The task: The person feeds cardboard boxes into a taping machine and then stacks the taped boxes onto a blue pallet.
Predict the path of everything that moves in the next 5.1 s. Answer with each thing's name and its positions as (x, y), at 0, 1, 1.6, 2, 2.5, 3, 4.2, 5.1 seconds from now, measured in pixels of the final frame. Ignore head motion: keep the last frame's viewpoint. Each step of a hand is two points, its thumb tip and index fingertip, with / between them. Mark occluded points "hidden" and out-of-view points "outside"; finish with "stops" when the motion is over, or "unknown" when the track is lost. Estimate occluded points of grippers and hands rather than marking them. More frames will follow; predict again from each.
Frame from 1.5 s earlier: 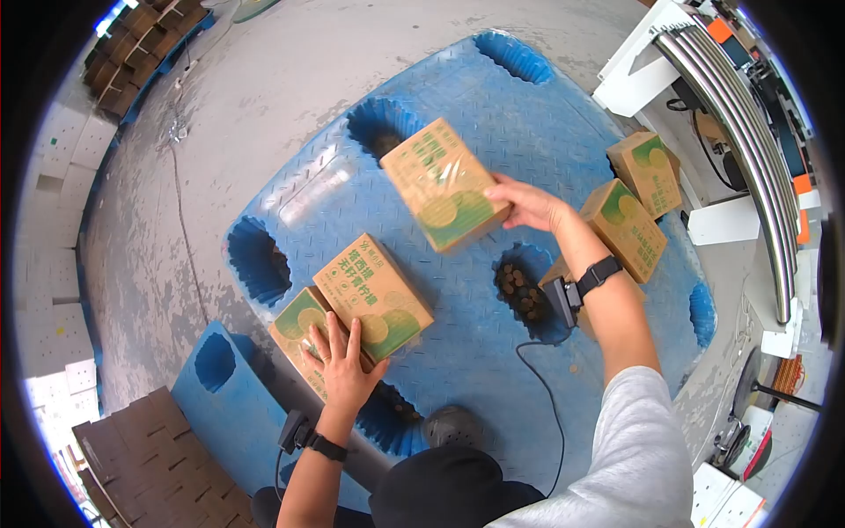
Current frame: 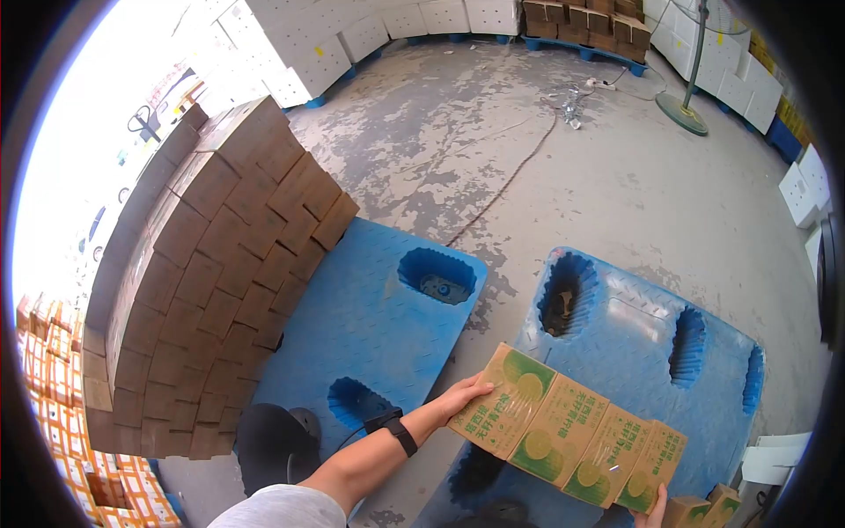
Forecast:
green-printed cardboard box: (502, 399) (86, 323) stops
green-printed cardboard box: (560, 430) (89, 276) (96, 273) stops
green-printed cardboard box: (609, 455) (103, 230) (112, 237) stops
green-printed cardboard box: (652, 467) (120, 185) (132, 197) stops
green-printed cardboard box: (687, 512) (687, 512) (687, 512) (687, 512) outside (663, 424) (57, 216) (148, 152)
green-printed cardboard box: (721, 506) (721, 506) (721, 506) (721, 506) (724, 511) (724, 508) (195, 60) (193, 111)
left hand: (493, 384)/(498, 370) (69, 321)/(78, 323) (122, 319)/(133, 298) (486, 426)/(499, 384) outside (648, 454)/(683, 420) (54, 213)/(54, 212) (155, 130)/(133, 161)
right hand: (665, 484)/(654, 475) (116, 172)/(131, 169) (290, 408)/(315, 398) outside (696, 526)/(727, 520) (706, 524)/(738, 506) (184, 54)/(193, 40) (178, 114)/(192, 112)

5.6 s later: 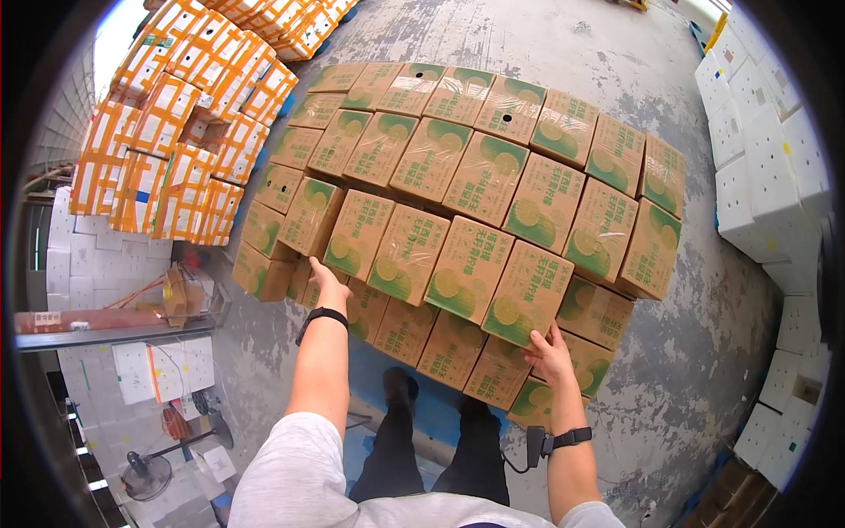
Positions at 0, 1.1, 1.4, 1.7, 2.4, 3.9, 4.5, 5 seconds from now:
green-printed cardboard box: (358, 235) (346, 219) (340, 222) (340, 222) hidden hidden hidden hidden
green-printed cardboard box: (408, 253) (391, 239) (391, 239) (391, 239) hidden hidden hidden hidden
green-printed cardboard box: (467, 268) (448, 260) (448, 260) (448, 260) hidden hidden hidden hidden
green-printed cardboard box: (528, 293) (506, 285) (506, 285) (506, 285) hidden hidden hidden hidden
left hand: (311, 256)/(315, 282) (334, 246)/(362, 247) (303, 331)/(315, 328) (271, 441)/(276, 445) (237, 437)/(244, 439) (155, 515)/(155, 509) outside outside
right hand: (534, 332)/(548, 316) (456, 338)/(476, 329) (358, 305)/(361, 292) (306, 275)/(312, 259) (276, 305)/(269, 285) (204, 507)/(202, 501) (201, 471)/(200, 471) outside

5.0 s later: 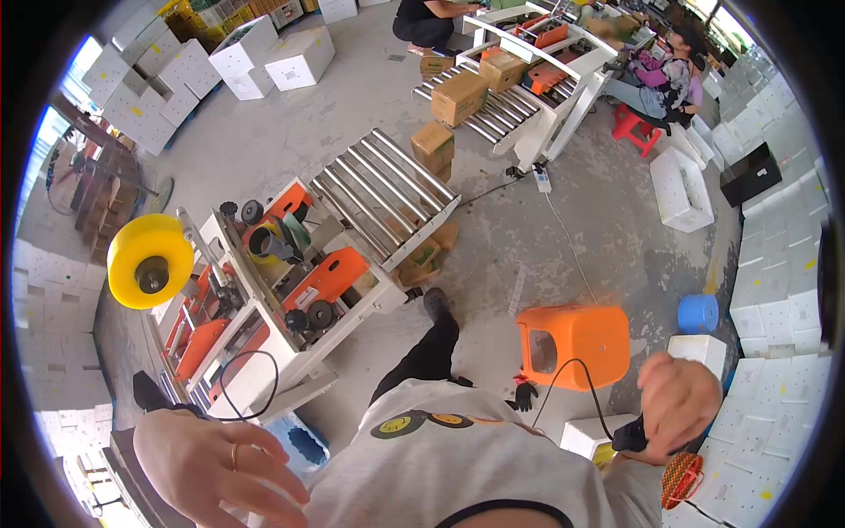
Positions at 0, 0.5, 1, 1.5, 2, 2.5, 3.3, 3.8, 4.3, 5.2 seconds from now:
green-printed cardboard box with a hole: (458, 98) (458, 98) (458, 98) (429, 103) (384, 184) (338, 206) hidden hidden hidden hidden
green-printed cardboard box: (503, 69) (503, 69) (463, 88) (471, 87) (384, 126) (398, 195) (397, 189) (332, 216) (296, 242) hidden
green-printed cardboard box: (433, 144) (433, 144) (433, 144) (433, 144) (433, 144) (433, 144) (433, 144) (433, 144) (433, 144) (346, 212)
left hand: (272, 523)/outside (223, 101)/(237, 49) (402, 110)/(383, 119) (425, 129)/(407, 108) (396, 205)/(377, 215) (368, 214)/(357, 232) (399, 217)/(399, 233) (356, 220)/(357, 224) (377, 219)/(379, 229) (361, 198)/(355, 213)
right hand: (658, 439)/(651, 433) (534, 67)/(508, 43) (481, 88)/(447, 74) (483, 80)/(454, 69) (390, 98)/(356, 112) (330, 180)/(312, 179) (385, 163)/(388, 157) (325, 194)/(320, 191) (404, 146)/(386, 135) (337, 175)/(336, 180)

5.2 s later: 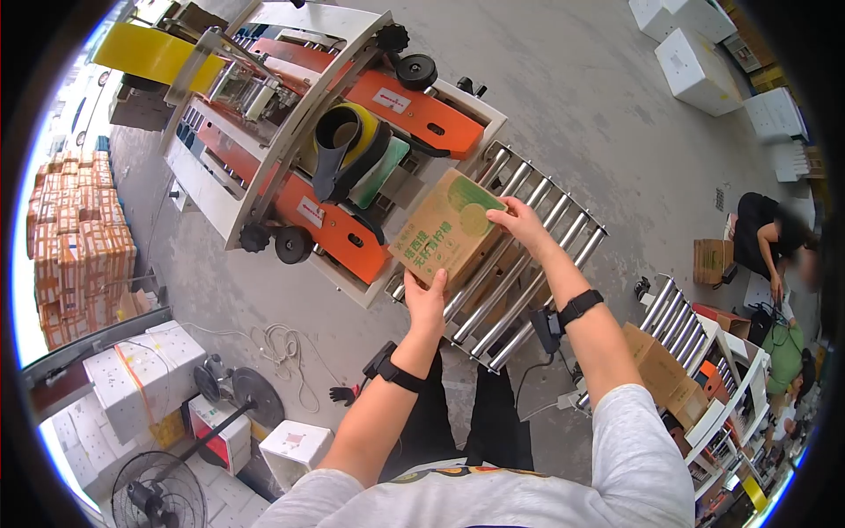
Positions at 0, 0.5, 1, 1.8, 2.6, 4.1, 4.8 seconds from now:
green-printed cardboard box: (449, 230) (413, 202) hidden hidden hidden hidden hidden
green-printed cardboard box with a hole: (651, 363) (651, 363) (660, 378) (491, 314) (400, 193) hidden hidden
green-printed cardboard box: (688, 401) (688, 401) (688, 401) (688, 401) (688, 401) (445, 230) (383, 176)
left hand: (452, 274)/(433, 262) (418, 248)/(412, 243) (495, 329)/(487, 311) (481, 335)/(453, 296) (412, 252)/(411, 249) (431, 270)/(410, 256) (432, 307)/(426, 301)
right hand: (495, 213)/(497, 203) (463, 188)/(477, 174) (624, 404)/(652, 341) (513, 316)/(509, 251) (463, 183)/(478, 166) (496, 208)/(489, 198) (596, 293)/(608, 288)

